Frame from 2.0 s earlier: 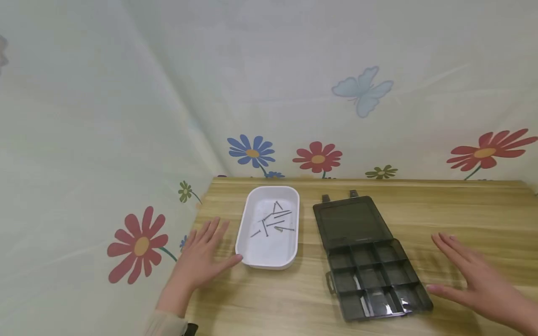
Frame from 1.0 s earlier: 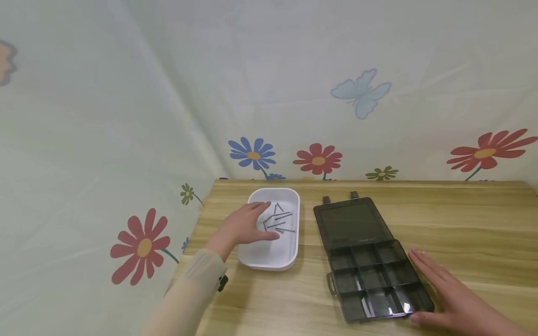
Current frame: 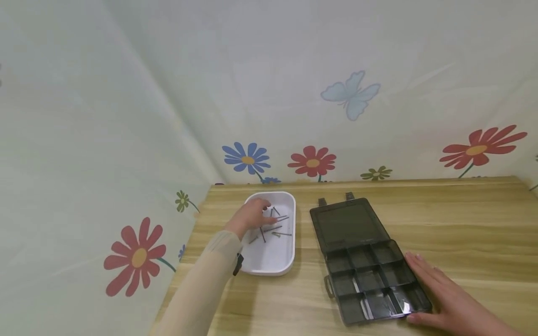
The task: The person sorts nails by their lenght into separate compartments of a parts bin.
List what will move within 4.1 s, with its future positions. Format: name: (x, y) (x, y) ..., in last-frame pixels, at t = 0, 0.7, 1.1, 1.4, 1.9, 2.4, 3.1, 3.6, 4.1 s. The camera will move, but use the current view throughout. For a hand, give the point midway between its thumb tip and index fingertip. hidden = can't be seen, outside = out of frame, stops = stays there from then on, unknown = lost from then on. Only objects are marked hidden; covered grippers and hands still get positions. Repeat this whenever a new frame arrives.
short metal nail: (272, 213) hidden hidden hidden hidden (275, 213) (272, 208) (290, 211) (320, 237)
left hand: (268, 212) (266, 213) (267, 213) (267, 214) (267, 214) (265, 214) (264, 208) (282, 214) (309, 237)

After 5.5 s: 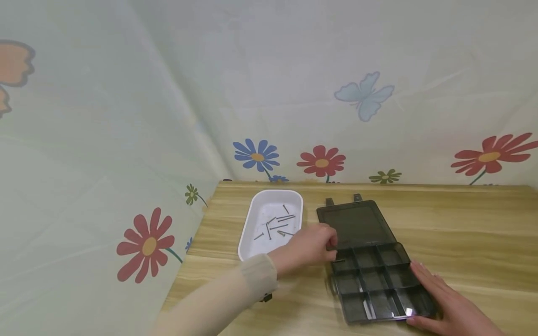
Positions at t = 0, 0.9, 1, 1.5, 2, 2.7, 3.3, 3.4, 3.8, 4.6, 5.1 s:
short metal nail: (286, 209) (286, 209) (286, 209) (286, 209) (286, 209) (285, 213) (287, 209) (287, 209) (289, 206) (336, 243) (349, 258)
left hand: (327, 246) (288, 209) (286, 208) (281, 208) (281, 209) (277, 211) (277, 213) (277, 212) (280, 207) (324, 241) (338, 256)

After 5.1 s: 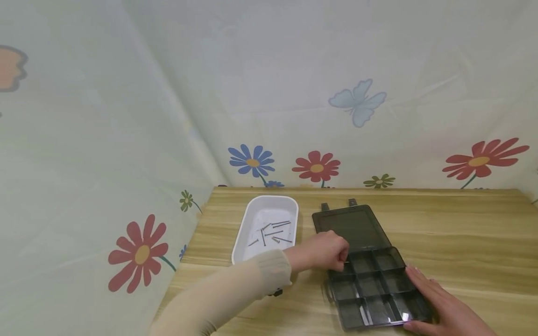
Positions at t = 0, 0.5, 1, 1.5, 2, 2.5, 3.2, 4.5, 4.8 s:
short metal nail: (266, 227) (266, 227) (266, 227) hidden hidden hidden hidden (277, 223) (294, 232)
left hand: (334, 261) (334, 259) (321, 245) (292, 220) (274, 215) (265, 221) (264, 224) (273, 221) (292, 228)

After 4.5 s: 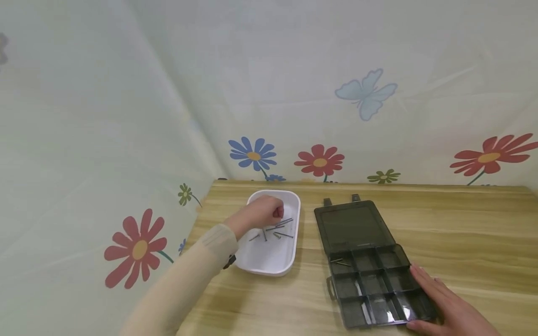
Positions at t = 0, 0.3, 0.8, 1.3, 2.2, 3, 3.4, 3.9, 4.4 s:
short metal nail: (278, 219) (296, 229) (331, 248) (345, 264) stops
left hand: (275, 217) (294, 225) (322, 246) (335, 255) (318, 239) (285, 212) (280, 213) (281, 217) (281, 220)

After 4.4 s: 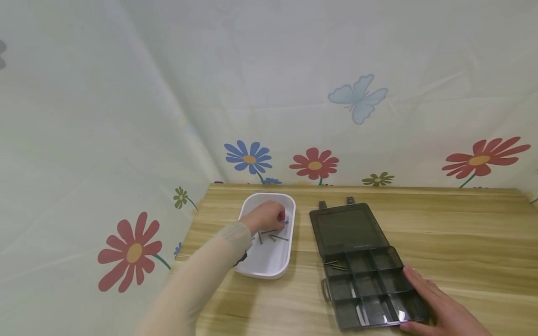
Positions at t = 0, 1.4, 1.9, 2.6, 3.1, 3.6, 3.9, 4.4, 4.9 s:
long metal nail: (283, 222) (279, 216) (294, 214) (344, 234) (361, 244) (363, 260) (362, 263) stops
left hand: (277, 222) (272, 216) (286, 216) (334, 235) (350, 245) (353, 252) (348, 248) (319, 233) (289, 218)

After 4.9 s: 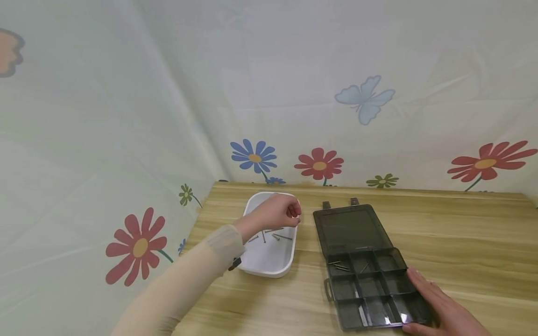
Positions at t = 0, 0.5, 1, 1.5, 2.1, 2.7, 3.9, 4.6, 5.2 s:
long metal nail: (282, 226) (282, 226) (282, 226) (282, 226) (286, 224) (286, 225) hidden (305, 230) (360, 249)
left hand: (293, 217) (281, 214) (279, 220) (280, 221) (280, 221) (280, 223) (274, 219) (309, 222) (355, 244)

